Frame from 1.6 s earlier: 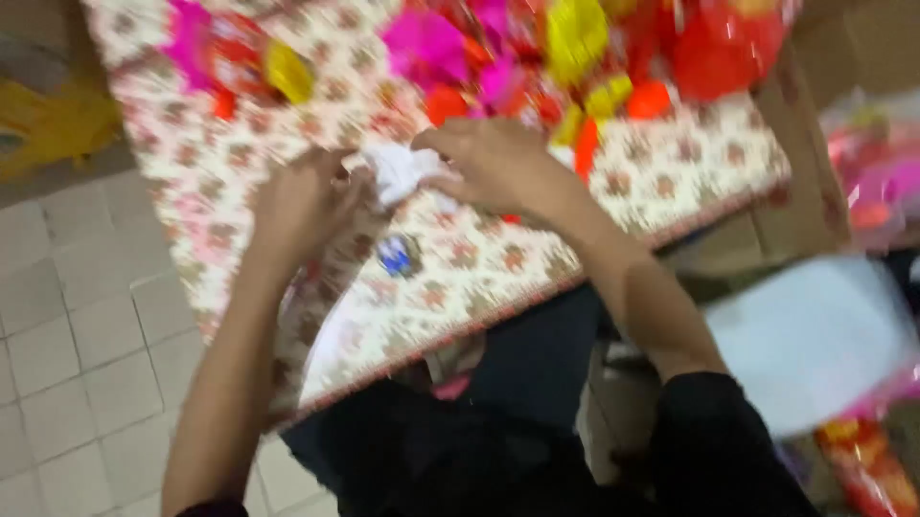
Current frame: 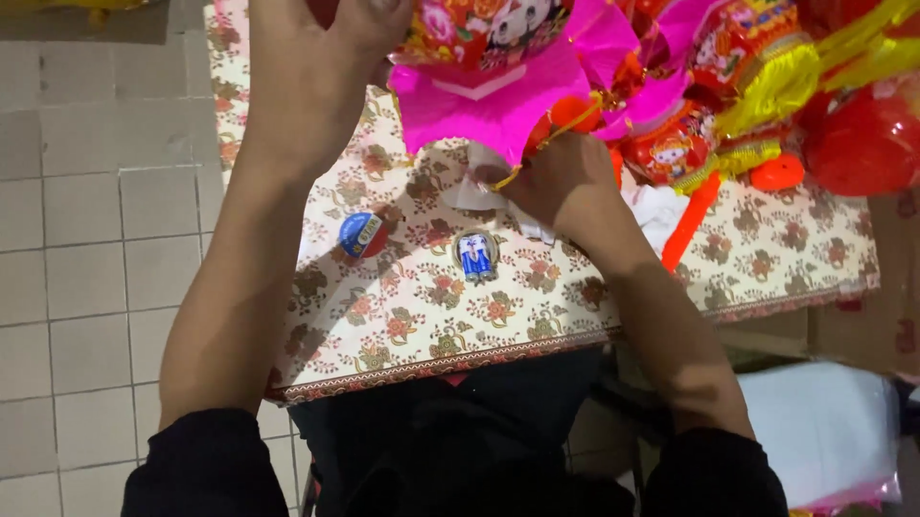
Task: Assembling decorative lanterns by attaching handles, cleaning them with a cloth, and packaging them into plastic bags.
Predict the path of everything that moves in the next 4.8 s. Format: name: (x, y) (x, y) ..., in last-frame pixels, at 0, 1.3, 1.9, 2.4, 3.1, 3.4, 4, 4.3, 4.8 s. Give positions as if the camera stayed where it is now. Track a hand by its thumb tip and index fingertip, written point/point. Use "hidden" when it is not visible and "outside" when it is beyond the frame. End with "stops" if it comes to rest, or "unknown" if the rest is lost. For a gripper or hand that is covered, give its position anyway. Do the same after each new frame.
small red lantern with pink roof and yellow tassel: (477, 29) (401, 16) (412, 66) stops
orange handle tube: hidden (547, 159) (525, 219) (545, 204) (577, 149) (571, 140) (588, 152) (579, 148) (580, 148)
orange handle cap: hidden (498, 137) (480, 219) (508, 205) (500, 146) (492, 138) (507, 152) (493, 139) (497, 143)
white cloth: (496, 191) (530, 198) stops
left hand: outside outside (410, 134)/(302, 172) (537, 202)/(523, 184) (520, 151)/(515, 131) (527, 159)/(511, 125) (535, 165)/(519, 128) (525, 154)/(521, 127) (528, 158)/(523, 130)
right hand: (477, 160)/(539, 189) (538, 159)/(522, 132) (536, 210)/(511, 204) (556, 201)/(534, 189) (646, 116)/(589, 129) (640, 122)/(619, 169) (649, 143)/(596, 137) (598, 167)/(612, 146) (619, 160)/(610, 144)

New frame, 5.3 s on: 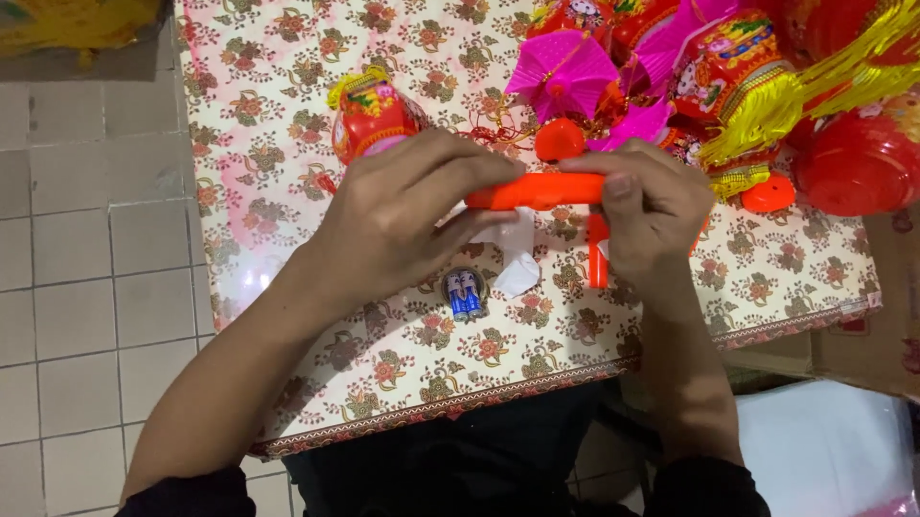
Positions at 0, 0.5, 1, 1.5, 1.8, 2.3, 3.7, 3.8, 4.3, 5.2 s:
orange handle tube: (561, 190) (572, 196) (602, 199) (529, 216) (497, 202) (503, 209) (534, 232) (533, 230) (511, 231) (527, 239)
orange handle cap: (487, 197) (489, 193) (479, 180) hidden hidden hidden hidden hidden hidden hidden
blue and white battery: (457, 296) (457, 296) (457, 296) (457, 296) (457, 296) (457, 296) (457, 296) (457, 296) (470, 305) (563, 262)
left hand: (517, 213)/(509, 172) (511, 200)/(511, 172) (498, 202)/(504, 168) (529, 242)/(542, 198) (507, 221)/(515, 186) (509, 225)/(521, 187) (517, 213)/(536, 207) (516, 214)/(535, 206) (510, 232)/(517, 208) (518, 223)/(528, 213)
right hand: (617, 179)/(572, 163) (602, 212)/(580, 148) (586, 197)/(575, 175) (534, 231)/(521, 197) (486, 330)/(468, 289) (478, 292)/(472, 281) (543, 248)/(550, 237) (549, 245)/(559, 242) (478, 309)/(460, 300) (543, 265)/(557, 266)

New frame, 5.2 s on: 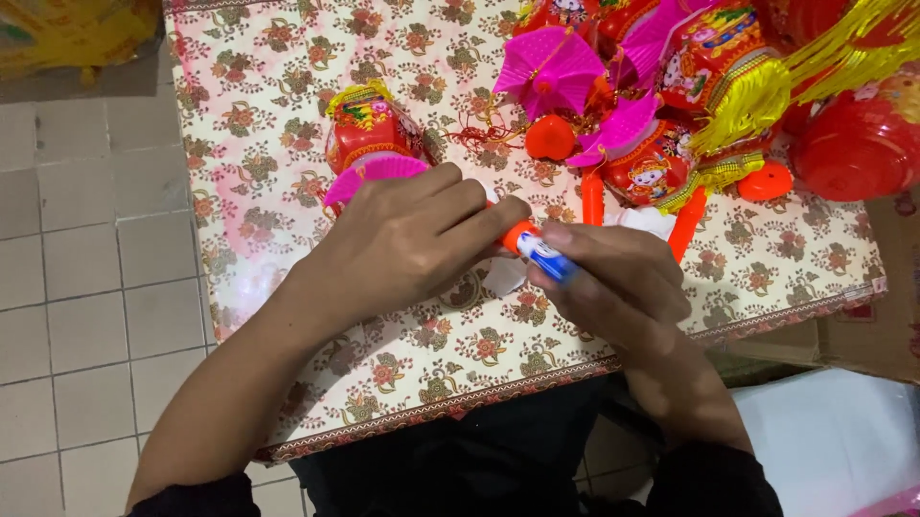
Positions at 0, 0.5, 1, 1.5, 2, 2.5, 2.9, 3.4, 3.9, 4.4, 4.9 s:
orange handle tube: (515, 236) (508, 223) (594, 159) (563, 163) (556, 164) (554, 185) (566, 169) (557, 170) (559, 157) (551, 144) (547, 153)
orange handle cap: hidden hidden (460, 188) (467, 162) (469, 161) (472, 171) (466, 162) (460, 161) (448, 160) (434, 147) (434, 156)
blue and white battery: (546, 257) (516, 227) (666, 120) (509, 167) hidden hidden hidden hidden hidden hidden hidden
left hand: (506, 220)/(514, 209) (506, 227)/(517, 201) (466, 202)/(482, 114) (467, 179)/(488, 130) (457, 175)/(476, 137) (460, 184)/(488, 149) (466, 180)/(467, 145) (467, 177)/(459, 142) (453, 174)/(444, 144) (442, 166)/(433, 139) (436, 170)/(432, 145)
right hand: (531, 260)/(542, 261) (499, 266)/(528, 193) (579, 180)/(642, 134) (577, 176)/(568, 147) (559, 174)/(536, 161) (575, 179)/(559, 142) (589, 167)/(620, 141) (640, 164)/(619, 132) (633, 156)/(600, 131) (619, 151)/(607, 130) (621, 150)/(623, 125)

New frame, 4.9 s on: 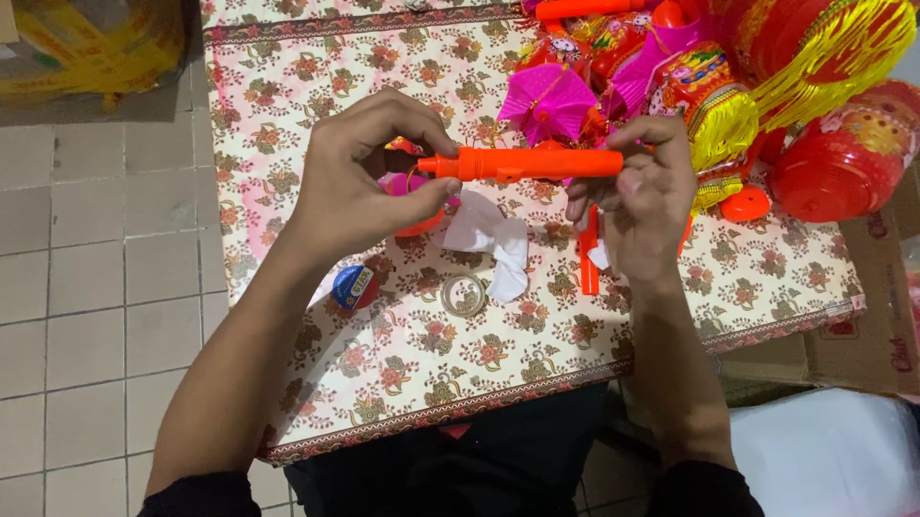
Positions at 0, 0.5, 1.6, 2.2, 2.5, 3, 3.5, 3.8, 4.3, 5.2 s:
small red lantern with pink roof and yellow tassel: (401, 168) (401, 168) (401, 168) (401, 168) (401, 168) (401, 168) (401, 168) (401, 168) (391, 173) (440, 133)
orange handle tube: (549, 164) (552, 167) (551, 163) (550, 156) (548, 150) (550, 162) (534, 177) (528, 210) (539, 190) (569, 164)
orange handle cap: (450, 165) (455, 167) (464, 161) (461, 152) (455, 143) (465, 156) (469, 162) (487, 192) (513, 162) (561, 106)
left hand: (452, 176)/(451, 154) (457, 178)/(454, 151) (466, 170)/(459, 145) (462, 159)/(461, 136) (461, 151)/(454, 128) (467, 163)/(466, 141) (468, 165)/(471, 149) (482, 195)/(492, 183) (377, 178)/(425, 126) (396, 102)/(395, 73)
right hand: (614, 164)/(614, 142) (640, 168)/(602, 152) (624, 156)/(604, 160) (620, 149)/(603, 159) (614, 161)/(602, 127) (621, 148)/(601, 175) (551, 180)/(539, 163) (545, 191)/(525, 195) (546, 194)/(512, 167) (568, 165)/(545, 145)

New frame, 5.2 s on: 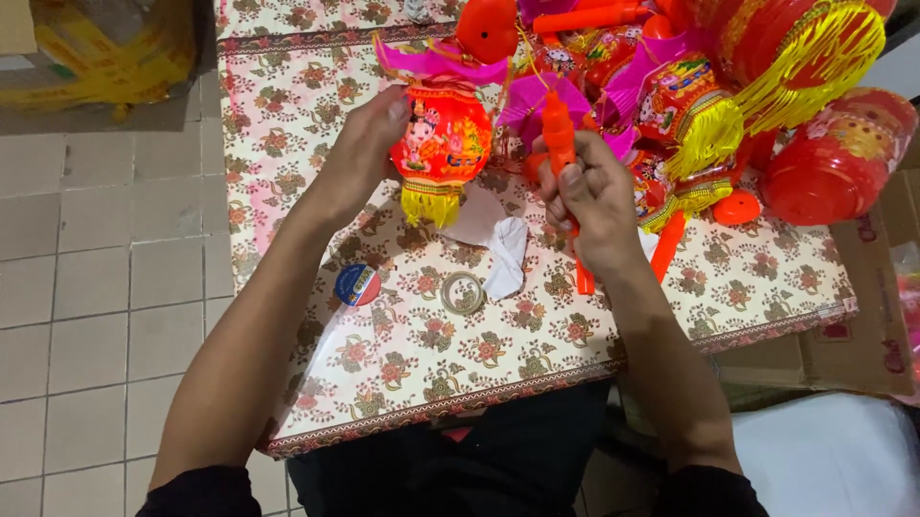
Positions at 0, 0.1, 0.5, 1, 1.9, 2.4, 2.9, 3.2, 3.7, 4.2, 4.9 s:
small red lantern with pink roof and yellow tassel: (441, 135) (443, 135) (446, 143) (443, 143) (445, 145) (376, 115) (382, 147) (380, 150) (364, 154) stops
orange handle tube: (563, 165) (561, 166) (565, 176) (561, 173) (561, 178) (559, 162) (540, 169) (530, 175) (520, 186) (518, 203) (529, 198)
orange handle cap: (555, 111) (551, 113) (561, 121) (557, 115) (553, 122) (527, 133) (515, 146) (507, 158) (487, 167) (484, 192) (485, 182)
left hand: (400, 105)/(399, 81) (402, 108)/(399, 82) (407, 119)/(401, 89) (403, 120)/(403, 87) (412, 121)/(418, 85) (408, 147)/(381, 72) (421, 176)/(377, 113) (414, 190)/(374, 115) (461, 198)/(444, 78) (481, 193)/(478, 186) (492, 192)/(486, 168)
right hand: (562, 165)/(540, 147) (562, 167)/(536, 152) (565, 163)/(533, 154) (562, 174)/(533, 149) (559, 165)/(528, 154) (549, 160)/(540, 136) (532, 170)/(533, 151) (534, 177)/(520, 165) (510, 188)/(512, 165) (495, 214)/(508, 199) (495, 214)/(512, 173)

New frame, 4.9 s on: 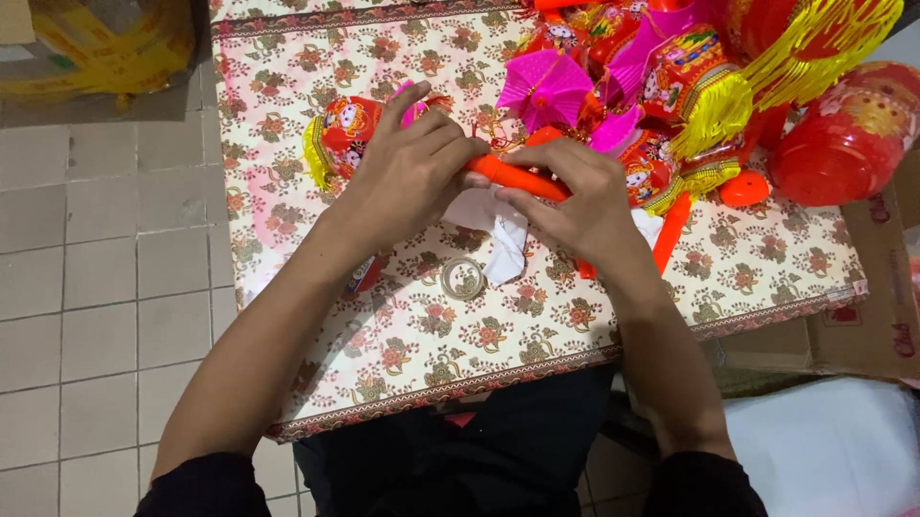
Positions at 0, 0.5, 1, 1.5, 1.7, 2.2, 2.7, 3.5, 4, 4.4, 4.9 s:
orange handle tube: (528, 181) (538, 171) (540, 171) (538, 172) (528, 169) (531, 175) (539, 167) (537, 196) (520, 175) (490, 172) (491, 167)
orange handle cap: (482, 164) (481, 155) (481, 155) (481, 157) (482, 160) (480, 165) (467, 155) (491, 275) stops
blue and white battery: hidden hidden hidden hidden hidden hidden (505, 156) (565, 210) (632, 190) (495, 263) (471, 280)
left hand: (490, 175)/(483, 151) (477, 158)/(481, 142) (476, 159)/(484, 140) (485, 162)/(482, 143) (482, 164)/(483, 144) (493, 174)/(474, 159) (460, 128)/(457, 174) (522, 209)/(530, 161) (499, 171)/(514, 152) (493, 176)/(498, 151) (491, 186)/(500, 147)
right hand: (492, 197)/(510, 155) (515, 178)/(523, 137) (508, 183)/(527, 148) (518, 177)/(523, 147) (522, 169)/(514, 140) (508, 185)/(509, 142) (516, 164)/(533, 149) (533, 230)/(549, 176) (681, 186)/(654, 159) (489, 277)/(482, 261) (465, 306)/(457, 280)

